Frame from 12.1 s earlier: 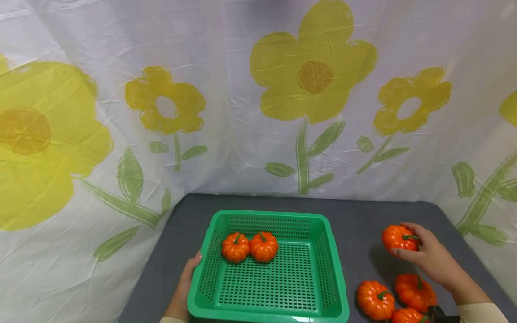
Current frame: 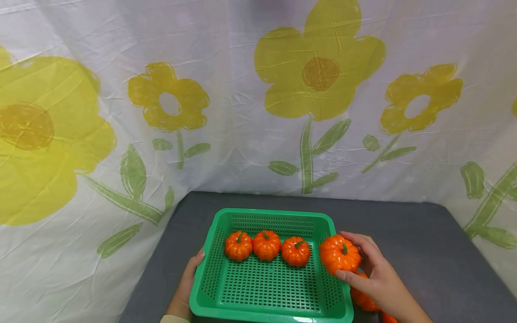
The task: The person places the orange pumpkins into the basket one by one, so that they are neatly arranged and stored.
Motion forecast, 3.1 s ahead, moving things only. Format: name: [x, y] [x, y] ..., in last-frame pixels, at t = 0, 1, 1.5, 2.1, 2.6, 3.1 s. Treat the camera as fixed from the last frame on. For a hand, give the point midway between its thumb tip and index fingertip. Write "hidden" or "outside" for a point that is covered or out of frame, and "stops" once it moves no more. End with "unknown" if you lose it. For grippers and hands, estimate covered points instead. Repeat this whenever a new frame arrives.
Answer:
small orange pumpkin: [340, 256] [293, 250] [270, 248] [250, 241] [230, 247] hidden
right hand: [333, 249] [286, 246] [262, 243] [242, 236] [222, 241] unknown

